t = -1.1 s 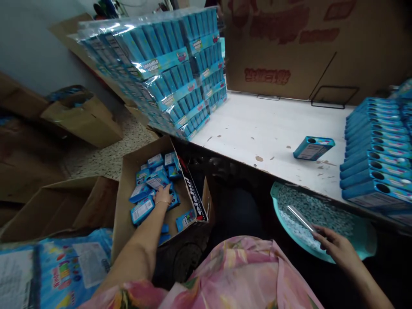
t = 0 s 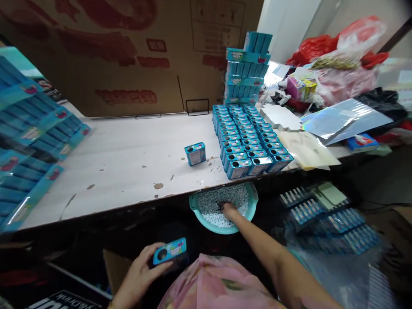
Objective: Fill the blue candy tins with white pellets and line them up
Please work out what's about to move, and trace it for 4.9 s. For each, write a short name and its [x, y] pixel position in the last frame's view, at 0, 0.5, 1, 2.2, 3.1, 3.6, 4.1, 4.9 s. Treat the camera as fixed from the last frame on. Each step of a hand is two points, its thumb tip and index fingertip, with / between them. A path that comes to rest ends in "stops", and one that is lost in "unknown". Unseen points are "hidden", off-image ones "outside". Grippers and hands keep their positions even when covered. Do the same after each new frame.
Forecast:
blue candy tin: [171, 255] [200, 208] [215, 204] [204, 203] [198, 207] [196, 204] [211, 205] [200, 203]
narrow metal scoop: [221, 205] [227, 199] [224, 202] [229, 199] [232, 208] [222, 202] [221, 202] [224, 200]
left hand: [168, 261]/[168, 247] [201, 213]/[198, 204] [216, 209]/[216, 200] [206, 207]/[202, 198] [201, 209]/[196, 201] [199, 208]/[194, 200] [212, 208]/[211, 199] [202, 207]/[198, 199]
right hand: [223, 210]/[220, 205] [238, 206]/[232, 200] [232, 203]/[232, 200] [240, 206]/[234, 202] [242, 205]/[239, 204] [232, 209]/[228, 203] [232, 204]/[230, 203] unknown

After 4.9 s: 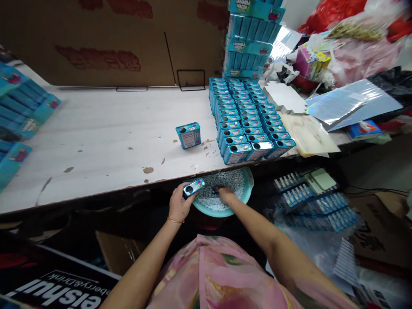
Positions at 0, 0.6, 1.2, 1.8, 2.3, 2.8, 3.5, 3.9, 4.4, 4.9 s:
blue candy tin: [194, 189] [202, 187] [208, 189] [209, 187] [204, 190] [188, 191] [207, 188] [203, 190] [188, 149] [194, 133]
narrow metal scoop: [220, 186] [222, 184] [214, 188] [218, 192] [226, 184] [216, 193] [212, 187] [234, 184] [232, 192] [225, 196]
left hand: [196, 192]/[191, 184] [202, 191]/[199, 183] [206, 193]/[207, 183] [209, 192]/[206, 184] [207, 193]/[202, 184] [191, 195]/[185, 187] [206, 192]/[204, 183] [202, 195]/[201, 185] [193, 154]/[179, 139] [201, 139]/[182, 120]

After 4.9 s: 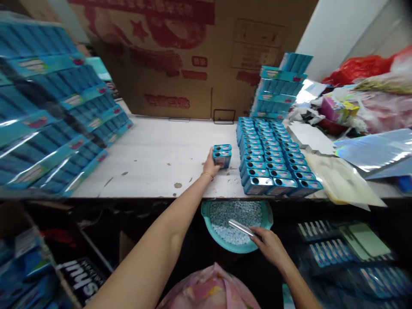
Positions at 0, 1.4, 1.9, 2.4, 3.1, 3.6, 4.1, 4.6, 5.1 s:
blue candy tin: hidden hidden [188, 235] [196, 222] [224, 214] [224, 215] [208, 210] [214, 211] [223, 217]
narrow metal scoop: [241, 227] hidden [247, 211] [233, 217] [239, 216] [237, 216] [233, 220] [238, 214] [234, 217]
right hand: [253, 236]/[248, 229] [259, 208]/[257, 205] [258, 219]/[252, 213] [233, 225]/[230, 221] [252, 223]/[247, 216] [247, 216]/[246, 218] [236, 225]/[234, 222] [251, 222]/[245, 215] [247, 219]/[245, 220]

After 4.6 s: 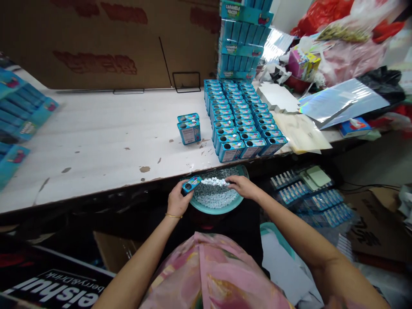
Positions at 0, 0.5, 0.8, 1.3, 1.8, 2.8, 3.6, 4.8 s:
blue candy tin: [191, 185] [201, 188] [195, 186] [184, 186] [202, 185] [188, 184] [200, 187] [191, 187]
narrow metal scoop: [216, 182] [209, 185] [227, 186] [210, 187] [212, 183] [215, 189] [211, 184] [216, 185]
left hand: [193, 190]/[190, 181] [202, 192]/[202, 182] [195, 191]/[193, 181] [187, 190]/[181, 182] [202, 190]/[202, 179] [190, 190]/[186, 181] [200, 191]/[200, 181] [192, 192]/[189, 182]
right hand: [228, 186]/[222, 182] [222, 184]/[221, 186] [233, 186]/[230, 185] [219, 191]/[214, 186] [224, 184]/[222, 182] [220, 192]/[217, 190] [225, 186]/[222, 184] [228, 189]/[223, 185]

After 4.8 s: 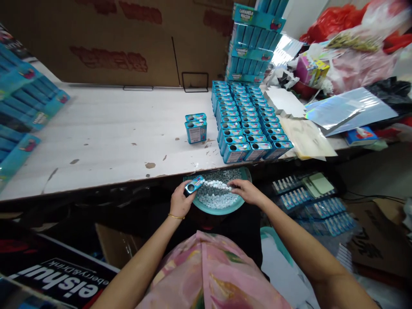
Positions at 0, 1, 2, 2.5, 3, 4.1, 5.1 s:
blue candy tin: [194, 186] [201, 186] [199, 138] stops
blue candy tin: hidden hidden hidden outside hidden [204, 187] [191, 185]
narrow metal scoop: [219, 185] [228, 182] [223, 196] [219, 199] [224, 190] [218, 183] [213, 188]
left hand: [195, 191]/[192, 181] [198, 193]/[201, 181] outside outside/[18, 299] unknown
right hand: [231, 191]/[226, 186] [241, 187]/[236, 183] [231, 199]/[229, 194] [228, 201]/[225, 197] [230, 193]/[227, 192] [229, 185]/[225, 180] [213, 193]/[211, 189]

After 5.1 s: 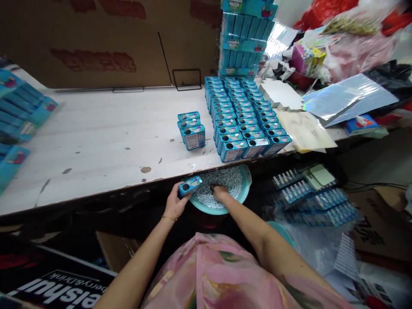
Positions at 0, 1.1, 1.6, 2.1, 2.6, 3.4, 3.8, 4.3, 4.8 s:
blue candy tin: [190, 187] [204, 186] [190, 186] [195, 185] [202, 187] [184, 187] [198, 187] [202, 186] [199, 185]
narrow metal scoop: [213, 188] [211, 183] [213, 188] [217, 181] [211, 183] [214, 186] [212, 184] [207, 182] [231, 182]
left hand: [190, 193]/[185, 184] [200, 192]/[200, 182] [191, 192]/[185, 183] [194, 191]/[191, 182] [200, 192]/[200, 182] [186, 193]/[180, 185] [198, 193]/[198, 182] [200, 192]/[201, 181] [197, 191]/[193, 182]
right hand: [213, 193]/[211, 188] [224, 182]/[223, 182] [214, 193]/[211, 188] [229, 187]/[224, 182] [224, 183]/[222, 183] [218, 190]/[215, 185] [225, 187]/[221, 182] [220, 183]/[218, 181] [238, 186]/[235, 182]

